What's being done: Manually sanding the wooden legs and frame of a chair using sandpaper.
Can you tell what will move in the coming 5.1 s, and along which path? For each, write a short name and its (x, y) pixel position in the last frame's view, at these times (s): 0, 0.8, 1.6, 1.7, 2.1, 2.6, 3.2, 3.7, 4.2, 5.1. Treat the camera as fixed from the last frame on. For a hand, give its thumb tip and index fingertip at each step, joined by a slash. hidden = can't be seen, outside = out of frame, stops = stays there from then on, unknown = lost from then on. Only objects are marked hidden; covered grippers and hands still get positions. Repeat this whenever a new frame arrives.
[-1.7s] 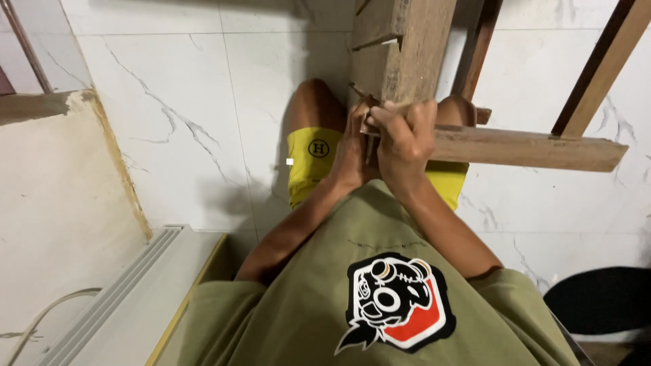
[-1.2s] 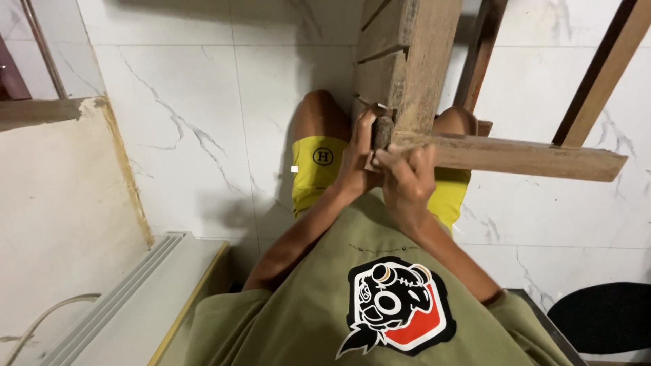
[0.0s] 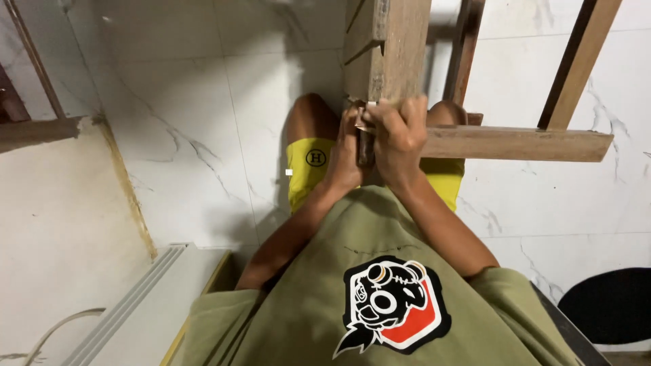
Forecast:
wooden chair: (409, 56) (411, 44) (407, 18) (407, 19) (407, 39) (413, 64) (407, 77) (405, 79) (405, 78) (416, 71)
small piece of sandpaper: (366, 116) (368, 155) (363, 119) (373, 125) (370, 153) (444, 147) (392, 147) (405, 150) (425, 154) (480, 146)
left hand: (373, 150)/(362, 102) (377, 140)/(367, 102) (373, 153)/(368, 115) (371, 154)/(367, 114) (366, 156)/(362, 109) (388, 163)/(370, 105) (377, 129)/(381, 121) (369, 131)/(379, 122) (367, 130)/(379, 122) (375, 124)/(384, 119)
right hand: (371, 110)/(369, 113) (375, 140)/(377, 144) (363, 114)/(366, 115) (365, 124)/(368, 125) (375, 136)/(376, 146) (440, 141)/(450, 134) (389, 154)/(392, 144) (404, 152)/(399, 146) (418, 151)/(416, 144) (473, 145)/(467, 148)

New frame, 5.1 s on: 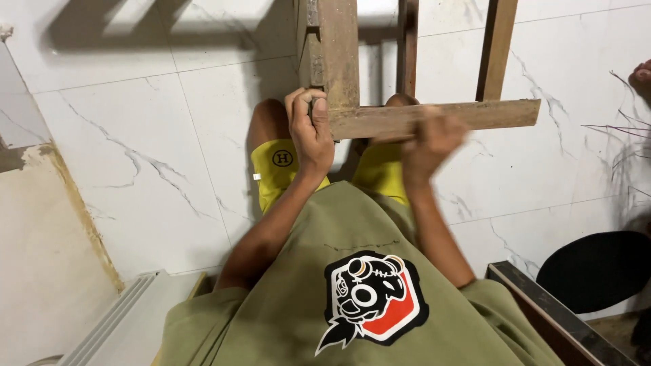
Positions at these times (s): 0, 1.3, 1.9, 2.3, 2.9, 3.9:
small piece of sandpaper: (423, 122) (495, 117) (519, 111) (453, 108) (335, 104) (337, 59)
left hand: (315, 101)/(324, 97) (329, 97)/(330, 97) (325, 94)/(329, 93) (323, 99)/(328, 95) (309, 100)/(319, 90) (308, 99)/(309, 89)
right hand: (417, 122)/(413, 126) (510, 122)/(497, 119) (519, 110)/(508, 111) (390, 125)/(377, 121) (339, 125)/(329, 120) (347, 69)/(332, 62)

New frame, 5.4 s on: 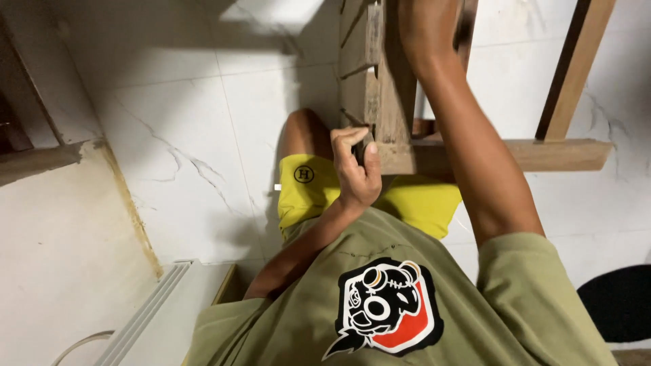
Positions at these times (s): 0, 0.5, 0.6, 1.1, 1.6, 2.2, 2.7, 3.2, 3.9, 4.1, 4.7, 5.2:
wooden chair: (397, 66) (399, 45) (397, 42) (400, 38) (403, 29) (403, 31) (401, 42) (399, 46) (405, 38) (401, 42) stops
small piece of sandpaper: hidden hidden outside outside hidden hidden hidden outside (403, 100) outside outside (399, 10)

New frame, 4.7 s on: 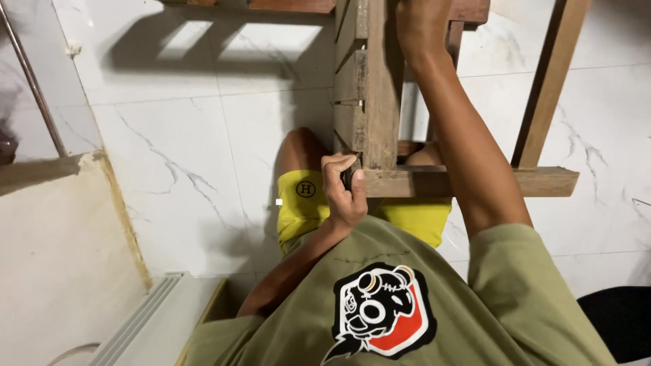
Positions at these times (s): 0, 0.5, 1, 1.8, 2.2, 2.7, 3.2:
wooden chair: (384, 81) (380, 81) (381, 82) (382, 90) (382, 95) (382, 100) (382, 116)
small piece of sandpaper: (388, 41) (382, 52) (378, 74) (381, 140) (383, 128) (386, 122) hidden
left hand: (357, 172)/(354, 159) (357, 171)/(355, 160) (356, 172)/(354, 161) (356, 173)/(356, 164) (356, 176)/(355, 164) (341, 177)/(354, 165) (349, 181)/(353, 168)
right hand: (418, 17)/(410, 17) (391, 60)/(374, 55) (380, 74)/(373, 73) (370, 171)/(366, 142) (371, 150)/(368, 124) (373, 149)/(368, 132) (411, 192)/(411, 165)

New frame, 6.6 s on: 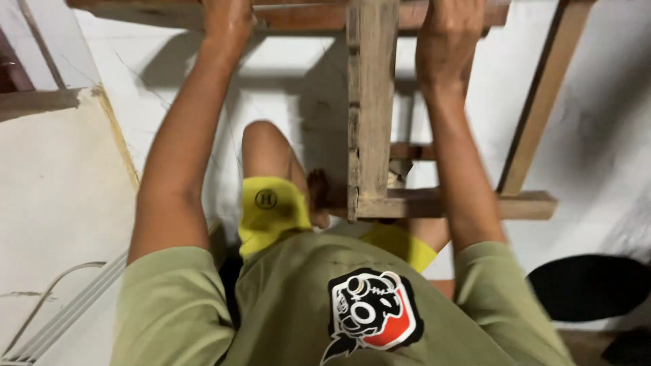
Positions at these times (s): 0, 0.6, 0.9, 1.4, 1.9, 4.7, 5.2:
wooden chair: (374, 91) (395, 76) (389, 70) (395, 68) (377, 84) (403, 82) (409, 85)
left hand: (239, 19)/(244, 13) (258, 3)/outside outside (262, 1)/outside (364, 85)/(340, 96) (382, 87)/(356, 88) (387, 84)/(362, 91)
right hand: outside outside outside outside (465, 11)/outside (543, 41)/(564, 17) (571, 15)/(585, 12)

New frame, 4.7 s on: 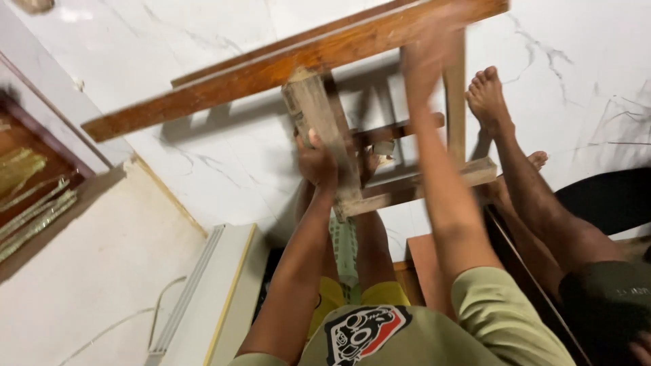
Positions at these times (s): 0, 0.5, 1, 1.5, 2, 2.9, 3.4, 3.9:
small piece of sandpaper: hidden hidden hidden hidden (445, 15) (405, 18) (383, 20) hidden
right hand: (444, 36)/(448, 20) (449, 24)/(461, 16) (447, 44)/(451, 26) (458, 23)/(463, 15) (442, 24)/(452, 11) (416, 33)/(425, 19) (391, 26)/(389, 2) (408, 42)/(409, 34)

